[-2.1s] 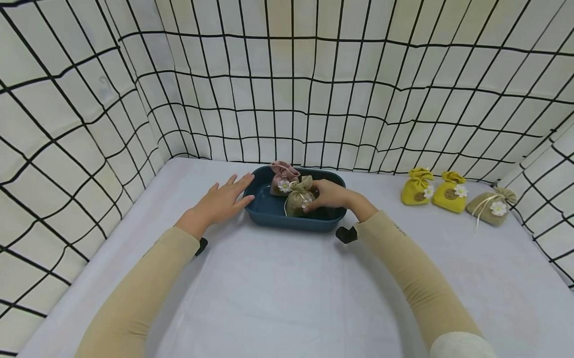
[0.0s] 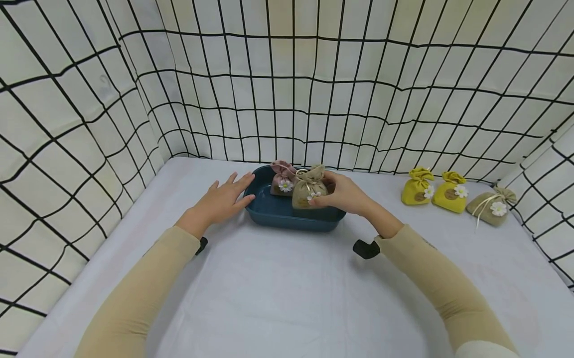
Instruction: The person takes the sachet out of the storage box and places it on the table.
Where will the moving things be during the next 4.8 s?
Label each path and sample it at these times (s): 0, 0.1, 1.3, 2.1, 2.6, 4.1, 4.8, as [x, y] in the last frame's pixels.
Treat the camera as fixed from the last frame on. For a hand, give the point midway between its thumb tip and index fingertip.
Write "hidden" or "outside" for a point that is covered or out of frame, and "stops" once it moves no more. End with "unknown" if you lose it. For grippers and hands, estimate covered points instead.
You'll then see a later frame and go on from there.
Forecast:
beige drawstring sachet with flower: [309, 191] [310, 191] [331, 193] [365, 196] [379, 196] [404, 208] [415, 210]
right hand: [299, 190] [300, 191] [324, 193] [357, 195] [372, 194] [397, 209] [410, 210]

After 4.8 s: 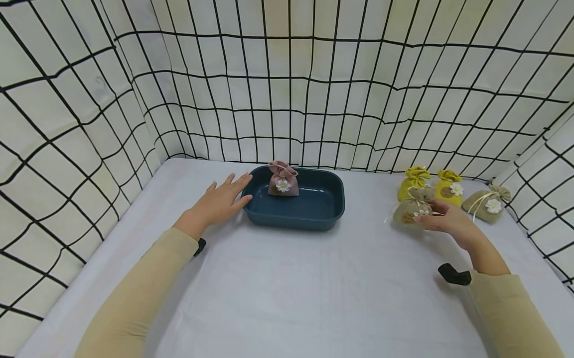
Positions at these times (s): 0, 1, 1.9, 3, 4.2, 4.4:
beige drawstring sachet with flower: [412, 209] [422, 210] stops
right hand: [406, 208] [416, 209] [418, 208] [420, 208] [443, 198] [445, 194]

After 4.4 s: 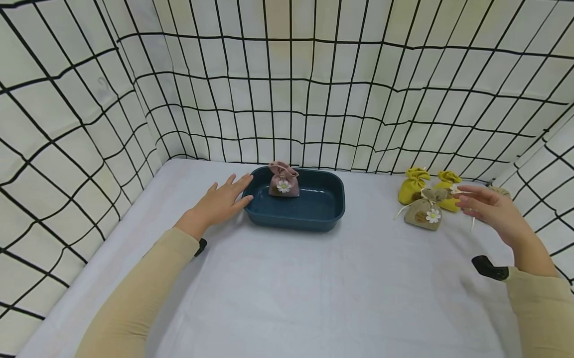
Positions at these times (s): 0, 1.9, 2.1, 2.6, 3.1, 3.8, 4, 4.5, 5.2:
right hand: [445, 195] [363, 191] [353, 194] [326, 196] [306, 187] [297, 177] [294, 179] [289, 179] [279, 181]

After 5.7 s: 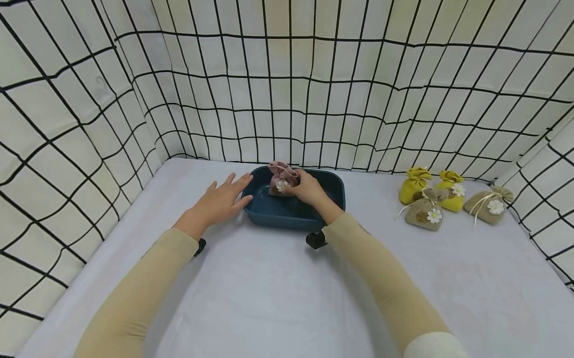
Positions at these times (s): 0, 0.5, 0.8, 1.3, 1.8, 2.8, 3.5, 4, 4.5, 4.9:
pink drawstring sachet with flower: [283, 181] [282, 183] [282, 183] [283, 183] [285, 180] [284, 180] [294, 181] [308, 180] [324, 178] [338, 179]
right hand: [276, 180] [276, 184] [275, 185] [277, 185] [277, 178] [277, 177] [289, 177] [305, 177] [321, 175] [335, 175]

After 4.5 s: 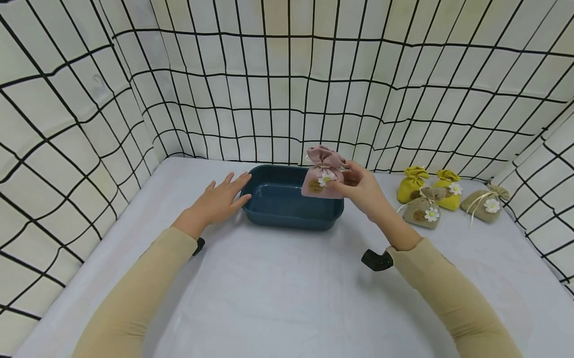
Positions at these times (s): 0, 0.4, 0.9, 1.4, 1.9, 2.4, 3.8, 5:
pink drawstring sachet with flower: [323, 177] [336, 178] [355, 178] [371, 178] [387, 181] [414, 182] [466, 197] [470, 218]
right hand: [320, 174] [334, 174] [353, 173] [368, 173] [385, 176] [409, 181] [464, 192] [472, 216]

